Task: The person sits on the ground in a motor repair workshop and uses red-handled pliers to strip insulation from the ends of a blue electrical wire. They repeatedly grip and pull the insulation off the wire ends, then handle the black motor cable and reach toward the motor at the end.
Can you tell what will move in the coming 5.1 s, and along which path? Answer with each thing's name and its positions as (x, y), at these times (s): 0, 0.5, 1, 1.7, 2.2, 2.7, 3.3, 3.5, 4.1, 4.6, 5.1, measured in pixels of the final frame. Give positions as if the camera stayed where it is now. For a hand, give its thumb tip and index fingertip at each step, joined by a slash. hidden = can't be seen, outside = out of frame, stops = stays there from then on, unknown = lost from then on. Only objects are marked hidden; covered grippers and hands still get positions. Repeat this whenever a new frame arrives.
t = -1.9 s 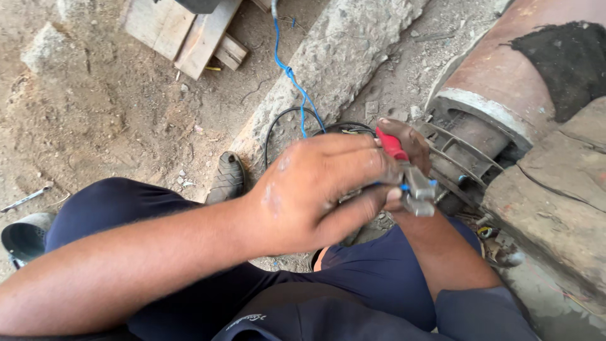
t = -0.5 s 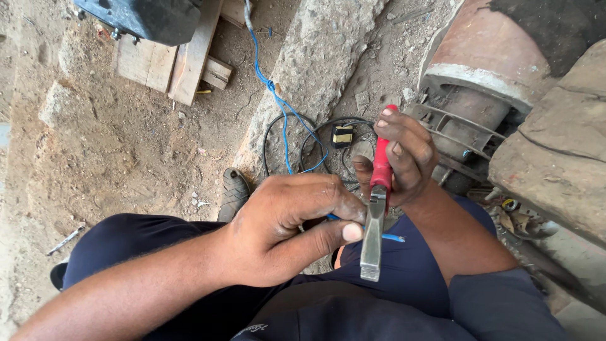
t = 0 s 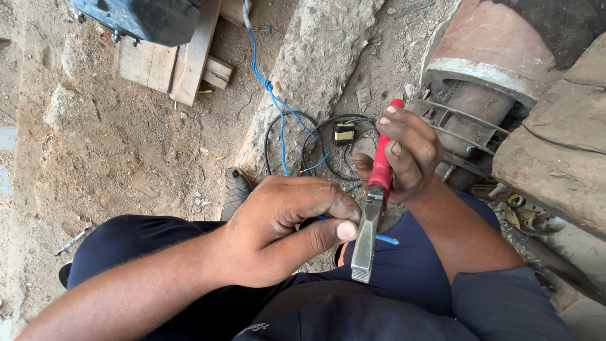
red-handled pliers: (377, 189) (371, 184) (370, 181) (366, 180) (362, 182) (345, 178) (352, 216) (358, 221) (357, 225) (366, 216) (369, 209)
blue electrical wire: (282, 128) (279, 128) (279, 129) (272, 121) (259, 115) (249, 121) (261, 133) (266, 134) (274, 137) stops
left hand: (348, 231)/(349, 229) (342, 218)/(339, 231) (341, 216)/(335, 233) (338, 226)/(332, 213) (335, 232)/(329, 218) (320, 191)/(320, 170) (327, 242)/(327, 225) (334, 252)/(325, 242) (341, 261)/(320, 257) (337, 252)/(310, 251) (323, 232)/(308, 233)
right hand: (353, 150)/(390, 142) (349, 147)/(381, 138) (350, 148)/(385, 140) (346, 148)/(374, 140) (340, 157)/(368, 143) (326, 198)/(338, 148) (335, 241)/(347, 214) (341, 259)/(355, 228) (350, 267)/(358, 249) (351, 255)/(360, 241) (351, 251)/(358, 232)

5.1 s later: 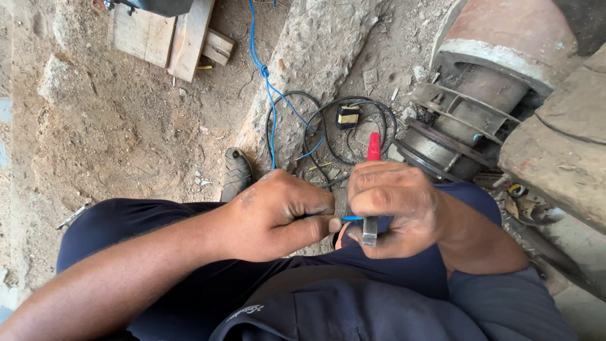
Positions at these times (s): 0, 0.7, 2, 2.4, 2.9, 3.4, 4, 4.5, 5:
red-handled pliers: (372, 194) (417, 136) (366, 116) (358, 118) (353, 125) (367, 135) (372, 145) (373, 150) (377, 159)
blue electrical wire: (275, 118) (248, 98) (281, 101) (249, 85) (227, 87) (236, 90) (246, 87) (247, 90) (252, 92)
left hand: (324, 217)/(309, 217) (300, 158)/(295, 158) (324, 151)/(325, 158) (298, 133)/(298, 123) (309, 142)/(311, 122) (321, 187)/(333, 146) (330, 193)/(327, 166) (336, 196)/(338, 164) (335, 203)/(347, 168)
right hand: (352, 236)/(360, 217) (427, 128)/(430, 127) (354, 131)/(340, 94) (353, 140)/(336, 104) (342, 133)/(351, 87) (356, 126)/(371, 94) (360, 134)/(378, 101) (356, 140)/(376, 109) (352, 147)/(377, 124)

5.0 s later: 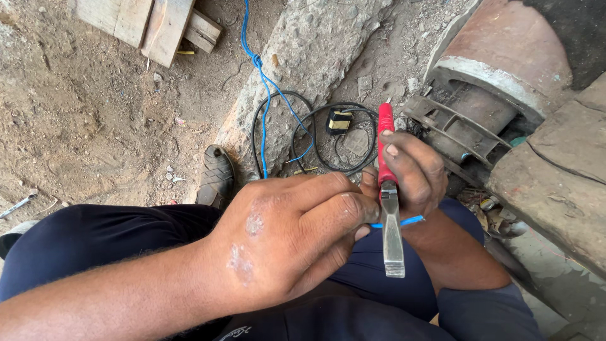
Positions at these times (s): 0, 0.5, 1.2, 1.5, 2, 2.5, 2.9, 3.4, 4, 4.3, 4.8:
red-handled pliers: (388, 188) (381, 200) (380, 206) (379, 206) (382, 206) (373, 212) (365, 220) (368, 233) (372, 236) (373, 231) (359, 234)
blue electrical wire: (265, 111) (274, 114) (271, 114) (272, 113) (270, 112) (274, 114) (280, 118) (272, 126) (263, 133) stops
left hand: (352, 243)/(374, 210) (356, 251)/(358, 226) (354, 256)/(360, 231) (351, 255)/(354, 233) (353, 248)/(356, 224) (342, 238)/(342, 222) (338, 249)/(337, 232) (343, 266)/(319, 269) (338, 261)/(305, 265) (329, 257)/(308, 261) (316, 260)/(318, 246)
right hand: (360, 171)/(392, 151) (342, 210)/(380, 175) (348, 222)/(377, 171) (346, 219)/(370, 176) (354, 227)/(376, 185) (346, 237)/(365, 208) (338, 256)/(360, 229) (346, 268)/(366, 258) (349, 277)/(362, 257) (350, 269)/(363, 251) (338, 288)/(335, 254)

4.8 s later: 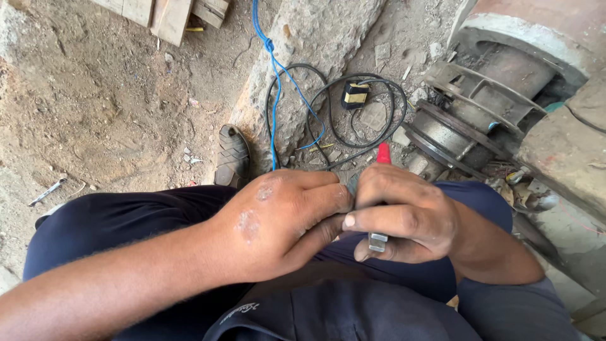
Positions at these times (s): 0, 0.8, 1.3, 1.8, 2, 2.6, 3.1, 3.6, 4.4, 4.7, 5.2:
red-handled pliers: (380, 204) (376, 213) (369, 169) (372, 175) (382, 161) (382, 143) (363, 103) (368, 115) (398, 167) (400, 176) (386, 206)
blue electrical wire: (277, 99) (275, 91) (292, 89) (310, 89) (312, 87) (296, 83) (321, 72) (279, 68) (305, 84) (307, 81) (318, 87)
left hand: (334, 232)/(336, 217) (340, 245)/(344, 223) (349, 180)/(354, 174) (349, 186)/(352, 184) (349, 172)/(352, 177) (355, 123)/(343, 127) (312, 77)/(315, 89) (323, 94)/(327, 118) (371, 200)/(377, 196) (372, 213)/(376, 204) (365, 215)/(360, 212)
right hand: (358, 259)/(355, 224) (356, 292)/(365, 230) (352, 195)/(385, 160) (360, 193)/(381, 161) (366, 180)/(382, 143) (365, 170)/(380, 127) (371, 154)/(370, 129) (365, 166)/(357, 118) (389, 134)/(408, 146) (377, 154)/(417, 158) (354, 232)/(389, 184)

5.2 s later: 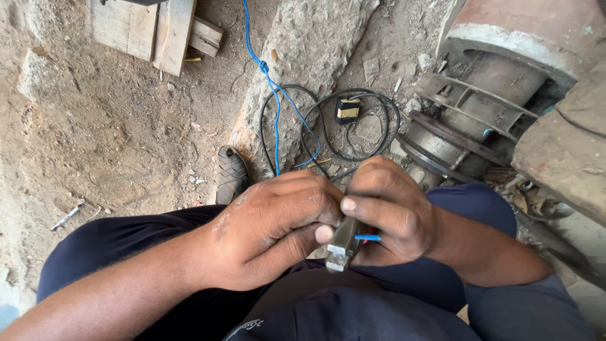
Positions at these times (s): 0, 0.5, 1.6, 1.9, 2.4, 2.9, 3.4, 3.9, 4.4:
red-handled pliers: (356, 225) (362, 217) (361, 234) (489, 218) (415, 173) (389, 178) (385, 189) (410, 190) (374, 209)
blue electrical wire: (277, 116) (293, 116) (273, 126) (263, 83) (255, 109) (259, 122) (243, 122) (203, 101) (191, 81)
left hand: (330, 236)/(327, 233) (336, 237)/(339, 230) (331, 261)/(319, 263) (288, 175)/(280, 189) (274, 173)/(250, 186) (320, 198)/(301, 204) (312, 216)/(297, 206) (276, 196)/(285, 175) (302, 190)/(310, 168)
right hand: (330, 252)/(353, 205) (337, 267)/(349, 223) (332, 263)/(343, 247) (393, 245)/(419, 217) (398, 177)/(404, 156) (345, 187)/(334, 168) (346, 206)/(348, 195) (386, 170)/(389, 180) (369, 226)/(374, 194)

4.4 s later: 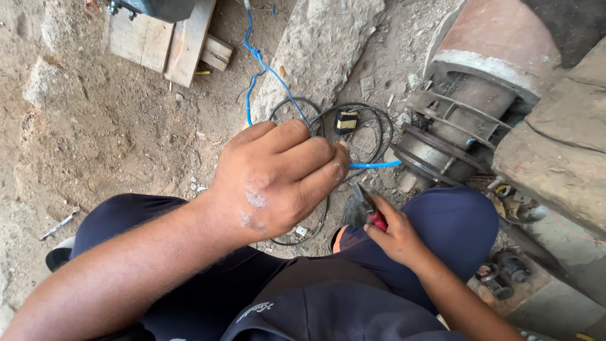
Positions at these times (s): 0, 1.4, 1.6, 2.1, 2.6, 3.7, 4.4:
red-handled pliers: (372, 211) (381, 107) (372, 116) (355, 140) (365, 174) (359, 180) (362, 178)
blue electrical wire: (252, 85) (289, 76) (282, 75) (304, 93) (316, 101) (320, 99) (315, 101)
left hand: (334, 175)/(343, 155) (312, 108)/(311, 107) (311, 102)/(314, 109) (336, 141)/(325, 145) (337, 186)/(329, 177) (332, 198)/(333, 184) (332, 191)/(331, 182)
right hand: (368, 227)/(372, 197) (369, 140)/(362, 130) (358, 145)/(356, 122) (341, 150)/(355, 137) (351, 164)/(381, 159) (350, 173)/(380, 172) (354, 167)/(383, 169)

